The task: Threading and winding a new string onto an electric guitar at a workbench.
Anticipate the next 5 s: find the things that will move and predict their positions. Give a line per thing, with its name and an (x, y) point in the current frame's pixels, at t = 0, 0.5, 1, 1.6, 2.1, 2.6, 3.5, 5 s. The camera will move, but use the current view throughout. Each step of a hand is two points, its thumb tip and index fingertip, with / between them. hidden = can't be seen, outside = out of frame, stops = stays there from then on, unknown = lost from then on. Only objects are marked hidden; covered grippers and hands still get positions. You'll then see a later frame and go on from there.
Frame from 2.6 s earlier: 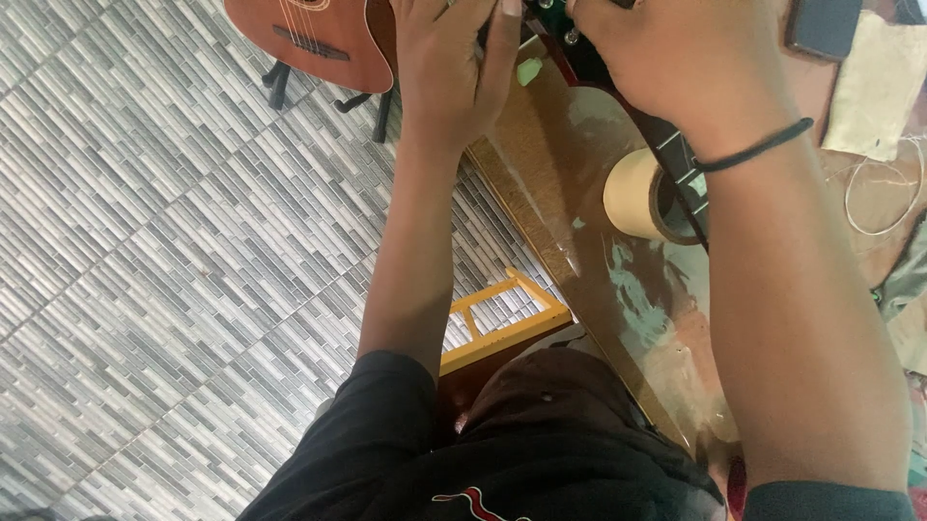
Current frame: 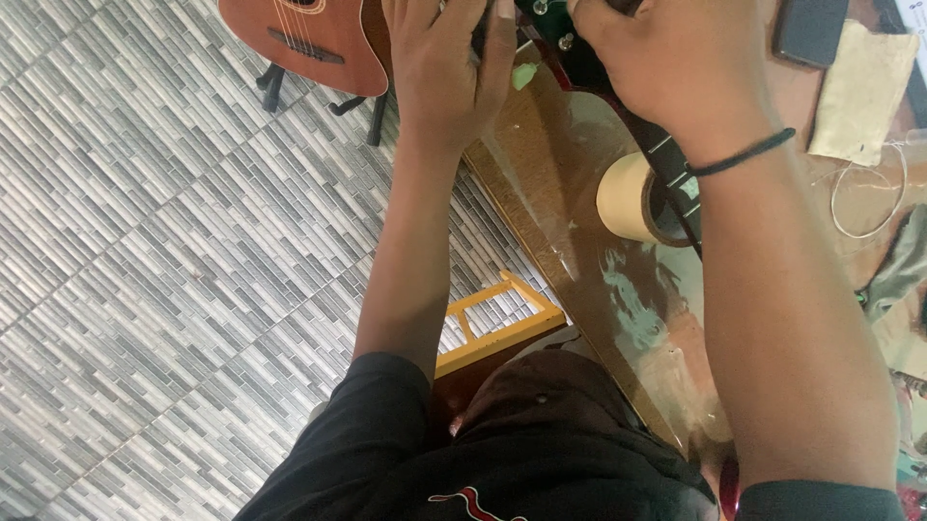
thin metal guitar string: hidden hidden hidden (547, 9) (545, 8) (568, 27) (609, 60) (615, 81)

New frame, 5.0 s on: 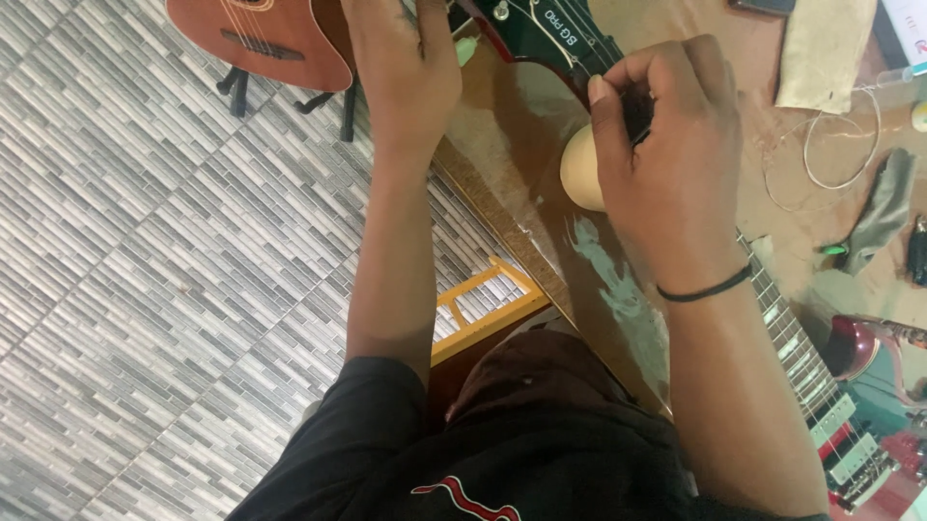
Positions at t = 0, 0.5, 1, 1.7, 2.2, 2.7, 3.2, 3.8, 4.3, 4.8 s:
thin metal guitar string: (558, 48) hidden hidden (513, 15) (487, 11) (460, 7) (433, 3) (429, 2) (428, 5) (426, 10)
right hand: (604, 85)/(618, 91) outside (458, 14)/(454, 3) (444, 106)/(442, 112) outside outside outside/(442, 5) outside/(434, 2) stops

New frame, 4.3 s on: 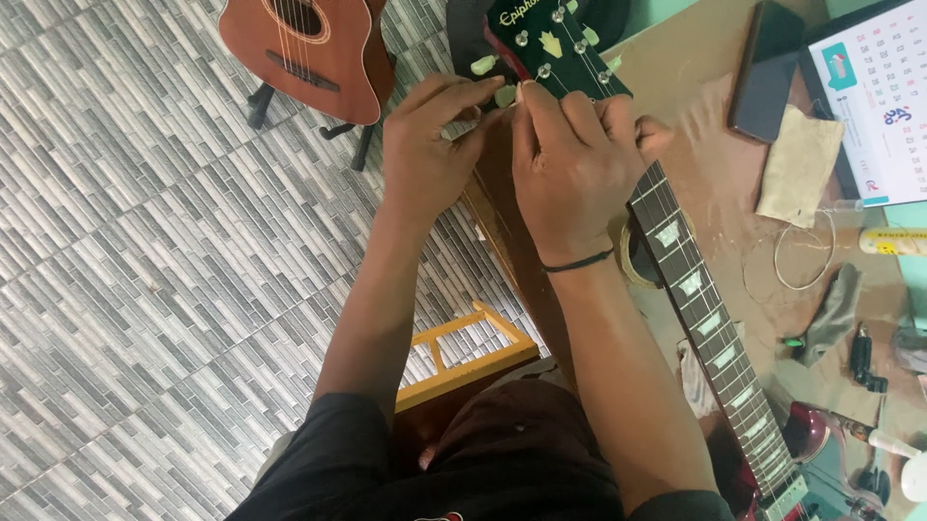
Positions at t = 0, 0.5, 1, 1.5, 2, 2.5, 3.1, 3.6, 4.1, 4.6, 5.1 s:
left hand: (492, 111)/(497, 82) (501, 95)/(488, 125) (489, 100)/(487, 102) (500, 91)/(494, 118) (485, 101)/(493, 85) (491, 110)/(493, 101) (490, 99)/(499, 88) (501, 83)/(492, 127) (461, 92)/(489, 86) (511, 83)/(494, 135) (483, 95)/(480, 92)

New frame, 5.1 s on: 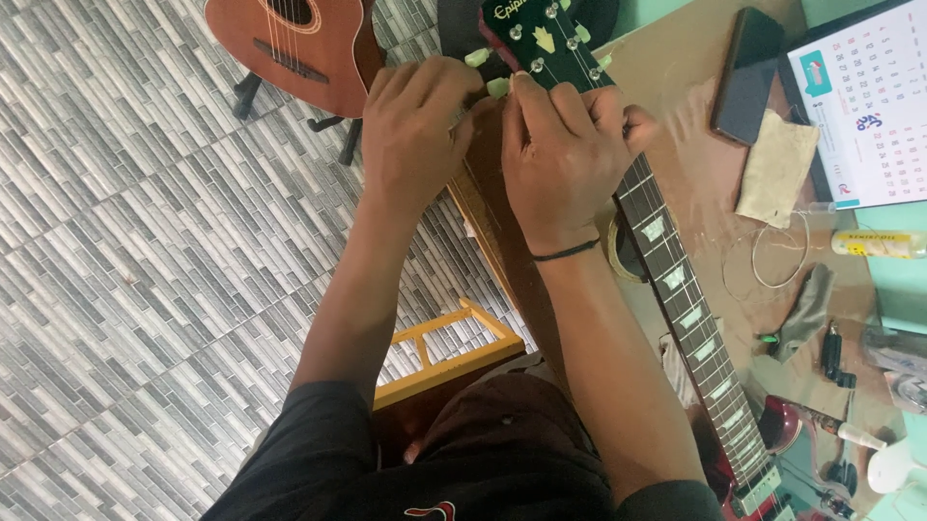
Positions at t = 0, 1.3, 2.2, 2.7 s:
left hand: (476, 90)/(474, 86) (482, 84)/(479, 101) (477, 89)/(488, 79) (499, 87)/(476, 115)

